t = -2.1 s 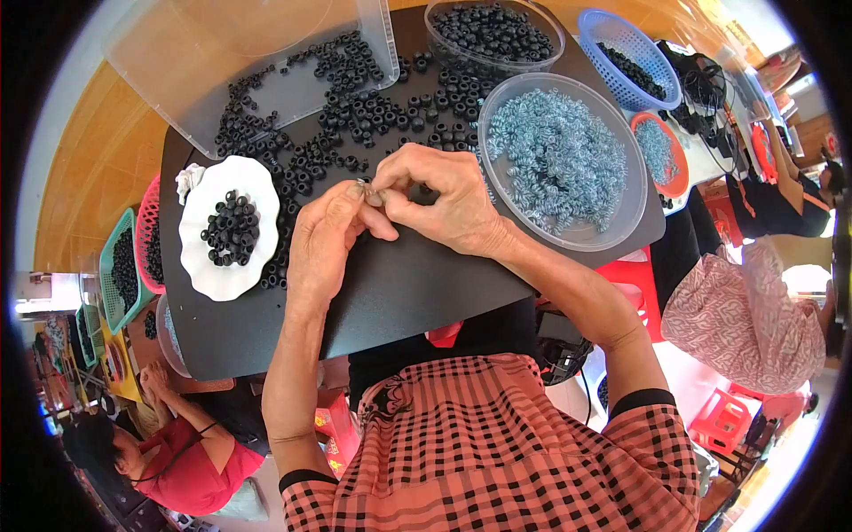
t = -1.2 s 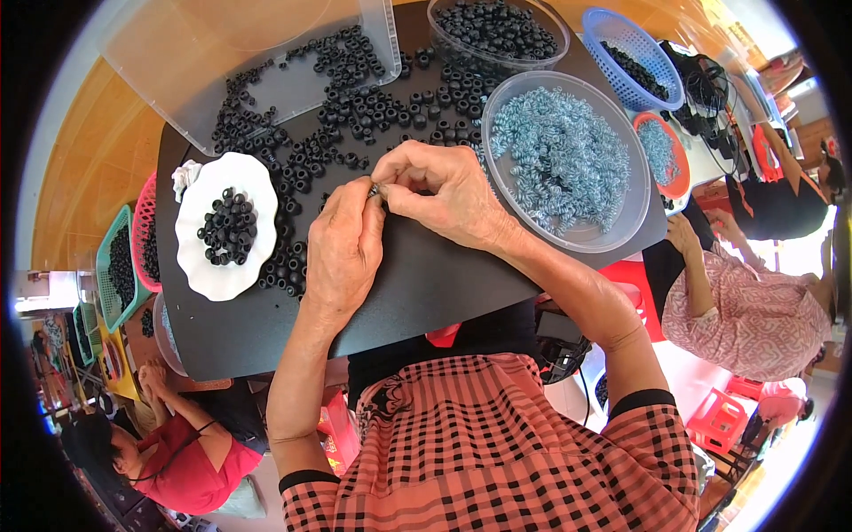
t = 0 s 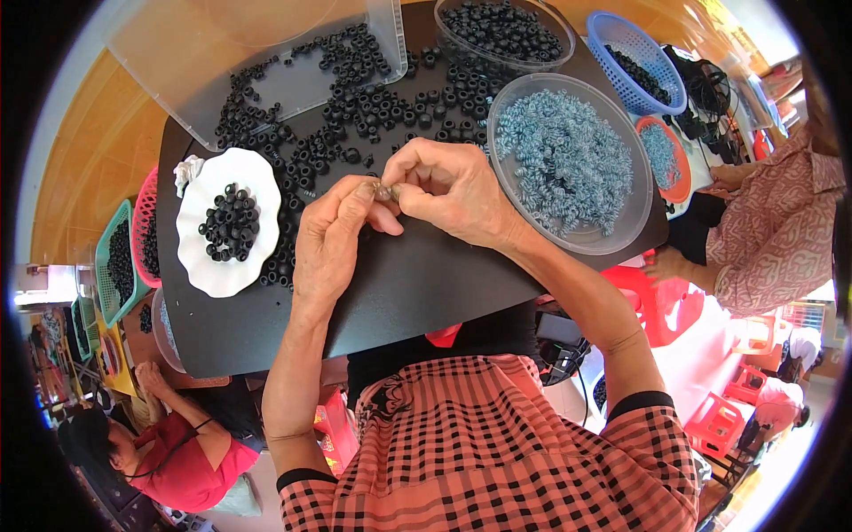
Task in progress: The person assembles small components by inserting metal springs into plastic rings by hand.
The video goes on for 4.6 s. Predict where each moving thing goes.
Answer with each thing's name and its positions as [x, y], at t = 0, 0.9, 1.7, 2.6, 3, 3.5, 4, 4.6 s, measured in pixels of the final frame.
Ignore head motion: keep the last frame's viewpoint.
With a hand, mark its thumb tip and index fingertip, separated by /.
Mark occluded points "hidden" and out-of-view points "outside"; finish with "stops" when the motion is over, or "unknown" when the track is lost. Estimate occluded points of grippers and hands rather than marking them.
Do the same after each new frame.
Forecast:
small metal spring: [382, 192] [383, 197] [436, 241] [436, 241] [436, 241] [436, 241] [436, 241] [418, 231]
black plastic ring: hidden hidden [438, 209] [438, 209] [438, 209] [429, 215] [388, 254] [388, 258]
left hand: [364, 184]/[389, 196] [365, 187]/[393, 203] [418, 272]/[421, 271] [410, 276]/[417, 274] [397, 272]/[409, 271] [398, 264]/[409, 261] [385, 258]/[396, 241] [383, 264]/[391, 248]
right hand: [397, 194]/[394, 189] [399, 193]/[393, 186] [408, 180]/[394, 173] [391, 160]/[377, 154] [440, 190]/[429, 179] [441, 222]/[428, 210] [447, 223]/[436, 212] [429, 234]/[416, 225]

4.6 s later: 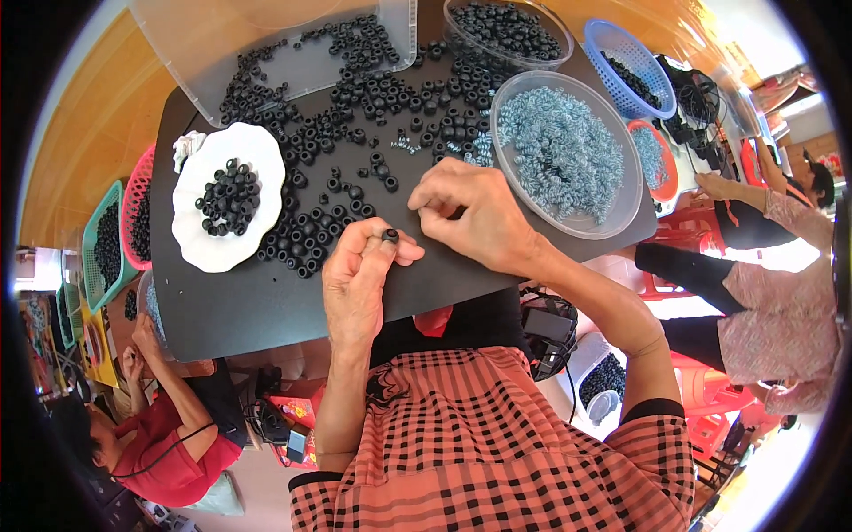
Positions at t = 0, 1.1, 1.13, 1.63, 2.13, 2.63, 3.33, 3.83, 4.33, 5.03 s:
small metal spring: [421, 210] [400, 226] [400, 226] hidden hidden hidden hidden hidden hidden hidden
black plastic ring: [390, 235] [399, 235] [399, 235] [403, 238] [405, 242] [396, 239] [398, 242] [400, 242] [407, 231] [418, 229]
left hand: [385, 241]/[394, 225] [395, 241]/[402, 228] [396, 241]/[402, 228] [400, 246]/[404, 229] [405, 250]/[409, 235] [395, 246]/[401, 233] [392, 246]/[400, 230] [398, 248]/[404, 229] [399, 239]/[410, 218] [409, 239]/[417, 227]
right hand: [431, 214]/[418, 205] [413, 230]/[403, 217] [413, 229]/[403, 217] [417, 234]/[408, 229] [381, 173]/[363, 161] [410, 195]/[401, 177] [420, 237]/[405, 234] [418, 240]/[401, 233] [424, 249]/[398, 220] [418, 245]/[408, 217]

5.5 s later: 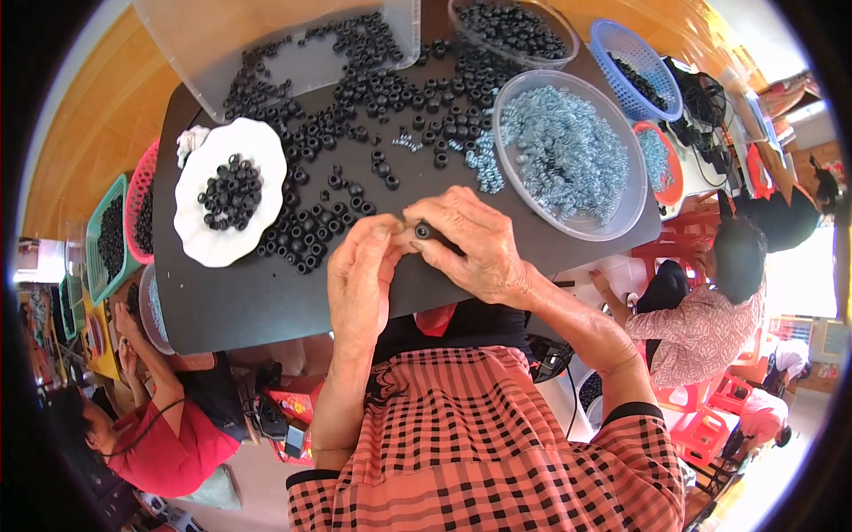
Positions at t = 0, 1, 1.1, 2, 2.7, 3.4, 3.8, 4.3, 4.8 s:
black plastic ring: hidden hidden hidden [363, 132] [384, 227] [395, 237] stops
left hand: [383, 231]/[403, 223] [400, 247]/[416, 240] [400, 245]/[417, 241] [405, 246]/[419, 240] [375, 235]/[375, 208] [391, 245]/[396, 227] [390, 245]/[396, 228] [388, 238]/[397, 225] [393, 239]/[403, 224]
right hand: [419, 244]/[414, 216] [421, 148]/[414, 141] [416, 157]/[410, 152] [375, 140]/[359, 129] [403, 238]/[387, 219] [423, 144]/[414, 140] [418, 149]/[405, 144] [413, 227]/[400, 225] [417, 231]/[404, 230]

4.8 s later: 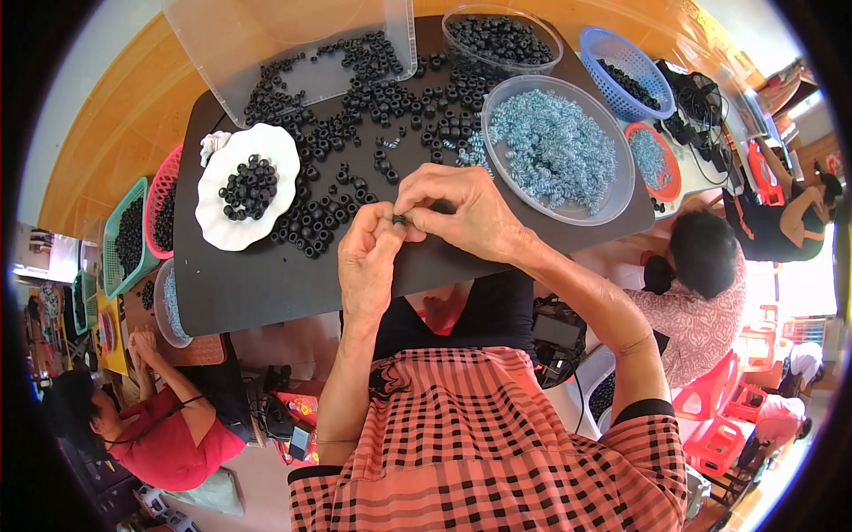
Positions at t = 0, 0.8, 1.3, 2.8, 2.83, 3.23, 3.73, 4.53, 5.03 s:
right hand: [416, 214]/[404, 212] [382, 153]/[369, 145] [369, 162]/[348, 158] [415, 216]/[401, 210] [413, 217]/[399, 208] [417, 226]/[397, 201] [411, 232]/[401, 204] [492, 50]/[494, 37] [401, 150]/[387, 146]

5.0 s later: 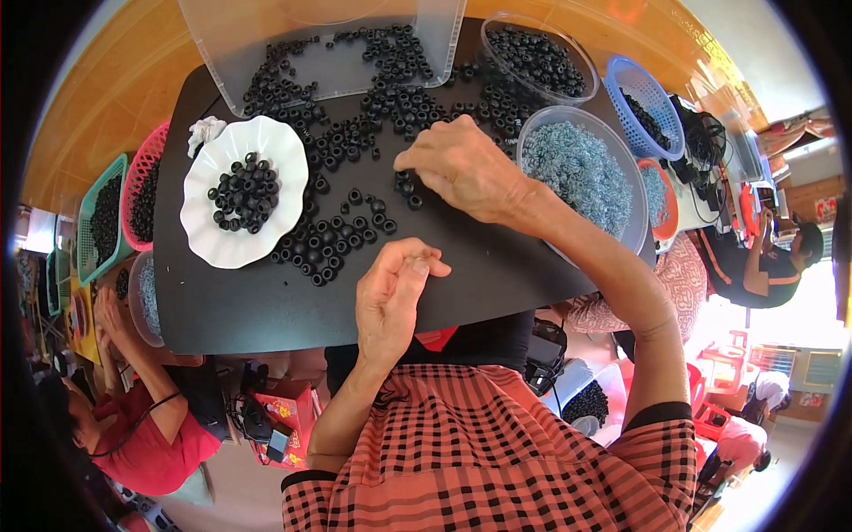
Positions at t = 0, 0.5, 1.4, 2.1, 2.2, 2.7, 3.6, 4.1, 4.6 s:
black plastic ring: [414, 201] [410, 202] [411, 251] [409, 248] [413, 253] stops
left hand: [418, 261]/[430, 252] [408, 255]/[423, 243] [404, 258]/[414, 244] [404, 249]/[416, 237] [409, 251]/[417, 239] [416, 262]/[423, 251] stops
right hand: [423, 171]/[408, 164] [428, 215]/[413, 195] [430, 162]/[421, 155] [433, 248]/[420, 240] [433, 251]/[421, 244] [421, 188]/[413, 179] [439, 256]/[426, 248] [442, 262]/[429, 250] [435, 258]/[427, 245]

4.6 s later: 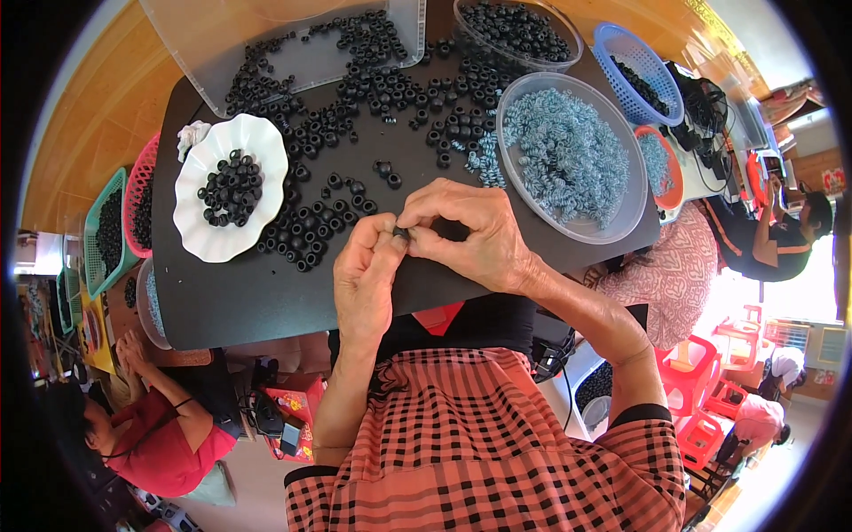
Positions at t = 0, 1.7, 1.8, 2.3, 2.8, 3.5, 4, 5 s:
black plastic ring: hidden hidden hidden hidden hidden hidden [400, 133] [400, 226]
right hand: [418, 234]/[407, 221] [471, 109]/[472, 85] [524, 26]/[526, 15] [408, 124]/[397, 117] [411, 105]/[400, 106] [430, 119]/[419, 117] [409, 142]/[396, 131] [416, 232]/[400, 217]

